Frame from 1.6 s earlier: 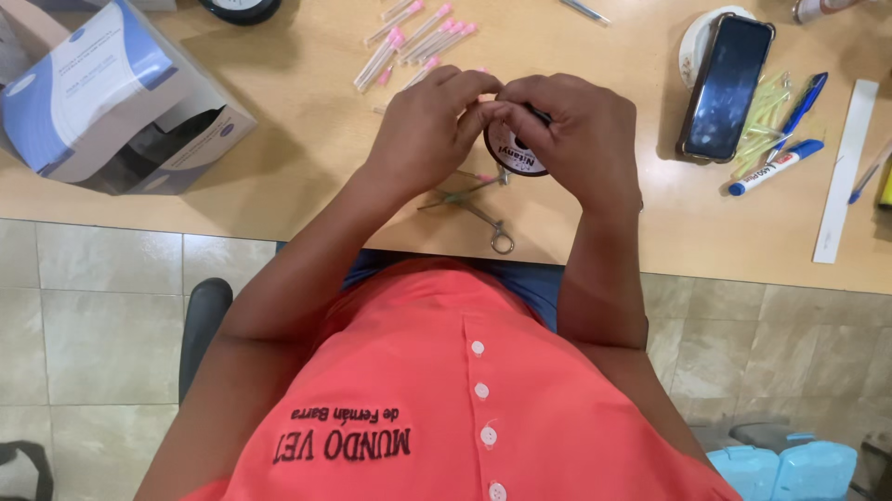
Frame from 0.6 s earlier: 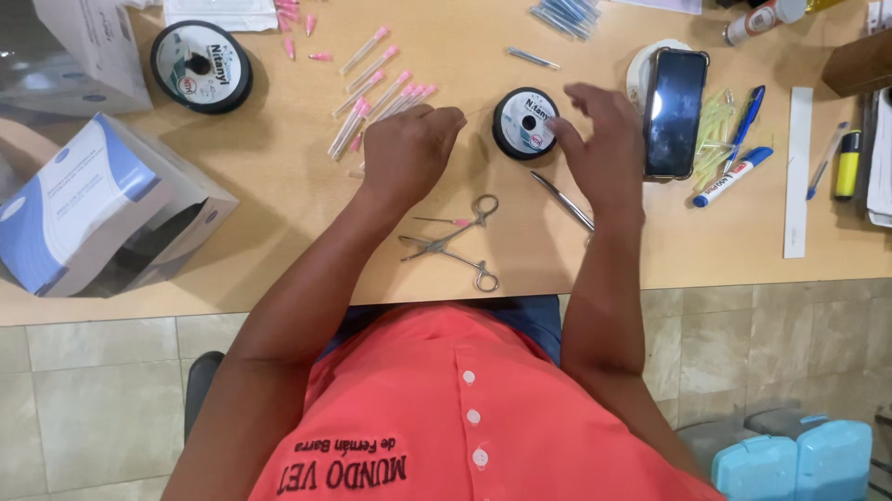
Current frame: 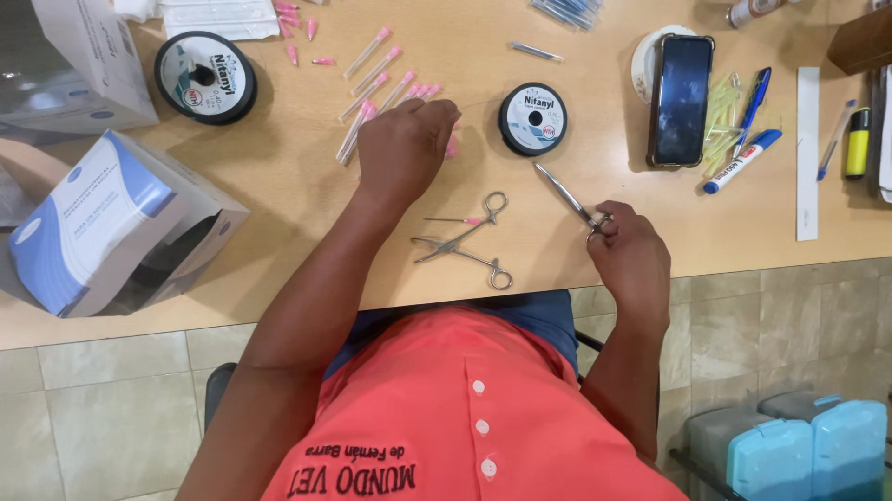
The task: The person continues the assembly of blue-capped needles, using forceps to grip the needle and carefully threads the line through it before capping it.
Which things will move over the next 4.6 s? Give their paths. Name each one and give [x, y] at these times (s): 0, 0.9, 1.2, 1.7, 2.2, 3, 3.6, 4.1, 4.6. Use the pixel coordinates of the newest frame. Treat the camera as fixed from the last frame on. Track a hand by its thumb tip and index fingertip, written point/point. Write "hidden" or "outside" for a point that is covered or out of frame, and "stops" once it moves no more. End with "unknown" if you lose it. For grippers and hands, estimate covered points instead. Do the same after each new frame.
steel scissors: [574, 205] [544, 192] [500, 125] [515, 125] [502, 116] [497, 108] [556, 178] [545, 185] [545, 185]
length of thin nylon line: hidden hidden hidden hidden [448, 61] [419, 81] [462, 129] [468, 181] [463, 187]
left hand: [448, 117]/[445, 125] [445, 114]/[440, 125] [445, 115]/[440, 121] [421, 99]/[424, 117] [417, 84]/[404, 116] [393, 81]/[389, 107] [416, 123]/[419, 114] [440, 181]/[444, 174] [432, 212]/[413, 172]
right hand: [596, 239]/[598, 212] [539, 224]/[544, 218] [499, 135]/[505, 153] [521, 152]/[526, 168] [527, 129]/[513, 157] [500, 161]/[506, 157] [577, 215]/[574, 191] [494, 181]/[499, 174] [503, 191]/[509, 191]

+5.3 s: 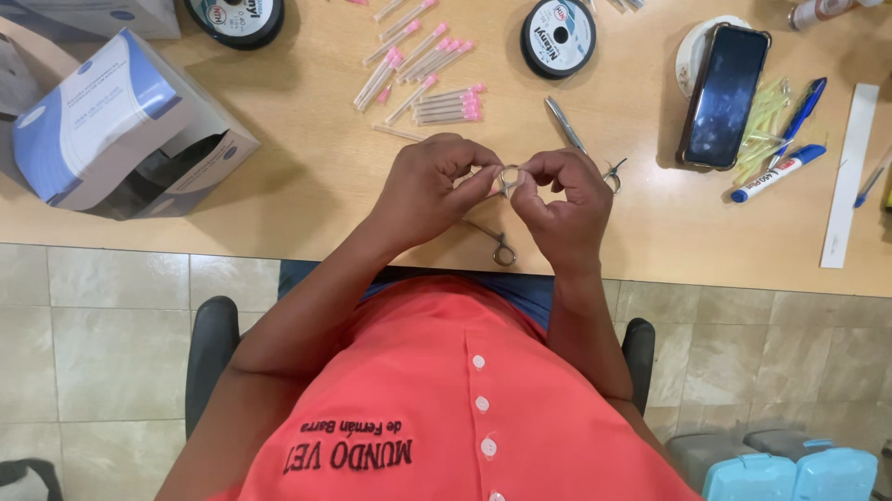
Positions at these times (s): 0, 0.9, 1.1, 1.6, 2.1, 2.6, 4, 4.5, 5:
steel scissors: [574, 141] [595, 161] [575, 197] [538, 207] [596, 178] [598, 163] stops
curved steel forceps: [488, 232] [488, 232] [488, 232] [488, 232] [488, 232] [488, 232] [488, 232] [518, 225] [566, 194]
length of thin nylon line: [510, 167] [518, 154] [522, 153] [538, 169] [534, 149] [433, 170] [579, 241] hidden hidden
left hand: [497, 168]/[502, 167] [499, 154]/[505, 154] [508, 152]/[513, 152] [527, 172]/[533, 170] [526, 151]/[534, 144] [444, 99]/[440, 109] [472, 183]/[465, 174] [498, 224]/[491, 222] [495, 177]/[481, 175]
right hand: [522, 173]/[528, 172] [592, 206]/[601, 195] [529, 237]/[569, 219] [492, 261]/[529, 238] [571, 220]/[592, 213] [590, 216]/[611, 206] [701, 151]/[717, 138] unknown

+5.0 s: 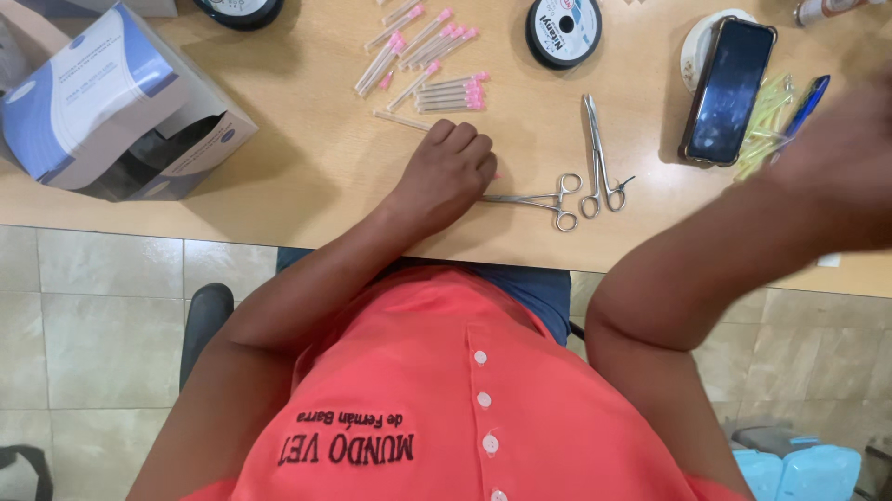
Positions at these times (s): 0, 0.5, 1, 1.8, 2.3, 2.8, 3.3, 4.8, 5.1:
uncapped needle with pink hub: [471, 156] [455, 146] [438, 135] [439, 152] [438, 152] [447, 155] [447, 154] [450, 152] [464, 155]
length of thin nylon line: hidden hidden [488, 165] [488, 186] [490, 187] [488, 185] [488, 225] [465, 226] [467, 229]
left hand: [496, 166]/[482, 164] [476, 154]/[477, 141] [455, 142]/[461, 133] [458, 155]/[462, 145] [459, 158]/[464, 150] [464, 160]/[469, 153] [461, 159]/[466, 150] [462, 156]/[467, 146] [474, 164]/[481, 155]

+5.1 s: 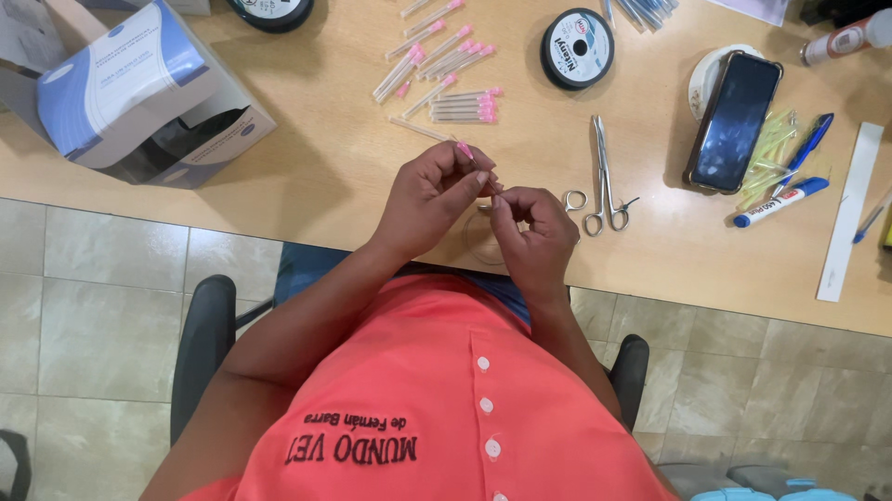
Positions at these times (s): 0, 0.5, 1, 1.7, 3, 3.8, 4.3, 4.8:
uncapped needle with pink hub: [475, 161] [473, 161] [475, 166] [479, 191] stops
length of thin nylon line: [471, 237] [481, 210] [523, 200] [480, 233] [491, 133] [511, 138] [524, 114] [489, 117]
left hand: [483, 174]/[490, 166] [483, 178]/[490, 170] [477, 183]/[479, 179] [481, 194]/[490, 189] [484, 196]/[488, 191] [486, 204]/[482, 198] stops
right hand: [496, 193]/[501, 198] [488, 199]/[519, 176] [622, 151]/[621, 149] [480, 157]/[485, 148] [523, 134]/[546, 115] [553, 99]/[554, 104] [472, 171]/[481, 147] [495, 133]/[494, 138]

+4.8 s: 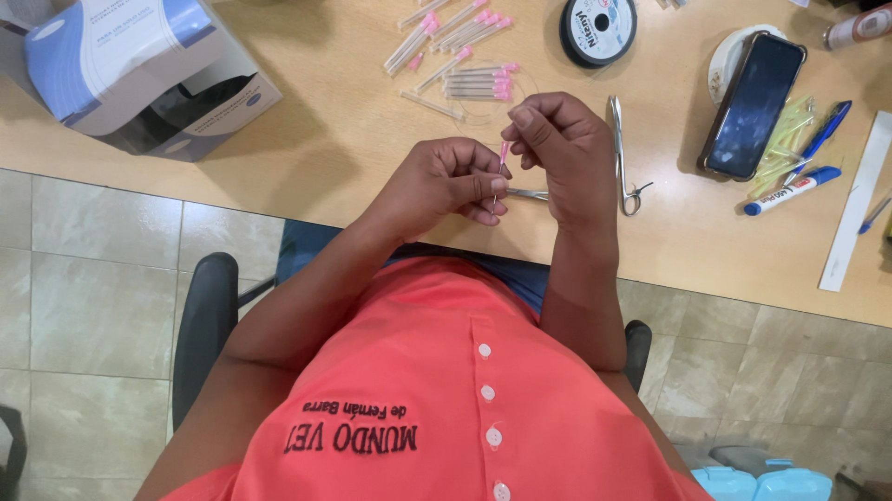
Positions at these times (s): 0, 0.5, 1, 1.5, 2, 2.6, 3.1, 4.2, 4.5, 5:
curved steel forceps: [534, 195] [534, 195] [534, 195] [534, 195] [534, 195] [534, 195] [534, 195] [579, 191] [542, 205] [507, 175]
uncapped needle with pink hub: [500, 170] [501, 171] [501, 169] [488, 138] [510, 153] [533, 172] [534, 147] [497, 102] [511, 113] [521, 131]
length of thin nylon line: [513, 92] [523, 84] [526, 127] [449, 93] [491, 98] [547, 105] [515, 112] [483, 154] [483, 158] [479, 171]
left hand: [506, 184]/[504, 178] [506, 185]/[503, 183] [505, 183]/[503, 180] [485, 129]/[480, 133] [470, 109]/[473, 66] [533, 189]/[546, 152] [501, 153]/[505, 146] [461, 113]/[463, 117] [473, 124]/[475, 126] [485, 142]/[489, 137]
right hand: [519, 109]/[517, 114] [543, 86]/[539, 89] [542, 75]/[544, 61] [503, 164]/[518, 144] [526, 162]/[529, 154] [557, 168]/[558, 168] [573, 176]/[586, 155] [555, 240]/[581, 210] [520, 277]/[506, 220] [485, 232]/[481, 226]

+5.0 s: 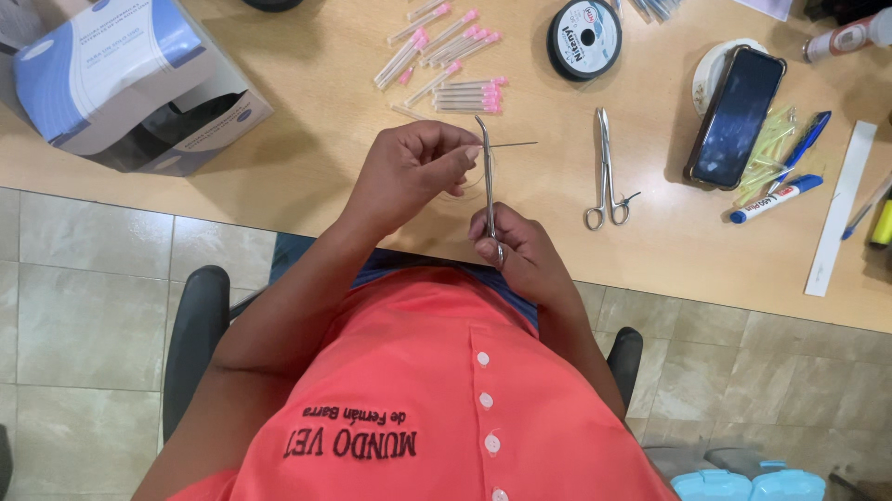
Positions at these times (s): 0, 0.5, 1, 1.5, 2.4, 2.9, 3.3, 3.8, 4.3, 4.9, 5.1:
curved steel forceps: [491, 192] [489, 193] [494, 193] [493, 194] [496, 193] [490, 175] [492, 189] [546, 177] [543, 170] [514, 126] [514, 126]
uncapped needle with pink hub: [507, 145] [508, 147] [512, 146] [513, 149] [507, 146] [504, 149] [512, 145] [498, 118] [505, 147] [521, 154] [564, 141]
length of thin nylon line: [467, 184] [460, 132] [465, 131] [466, 133] [467, 170] [467, 189] [467, 187] [468, 185] [469, 198] [495, 176] [504, 169]
left hand: [472, 155]/[476, 150] [476, 149]/[482, 149] [479, 152]/[485, 151] [480, 153]/[485, 152] [476, 147]/[489, 150] [474, 138]/[479, 145] [480, 146]/[490, 148] [463, 121]/[472, 122] [474, 133]/[486, 142] [482, 152]/[490, 161] [475, 151]/[484, 158]
right hand: [474, 243]/[471, 237] [473, 244]/[473, 238] [474, 243]/[476, 237] [474, 246]/[474, 237] [493, 243]/[474, 242] [467, 221]/[487, 210] [478, 242]/[468, 231] [525, 235]/[553, 202] [553, 204]/[566, 170] [501, 155]/[500, 151] [535, 143]/[529, 147]

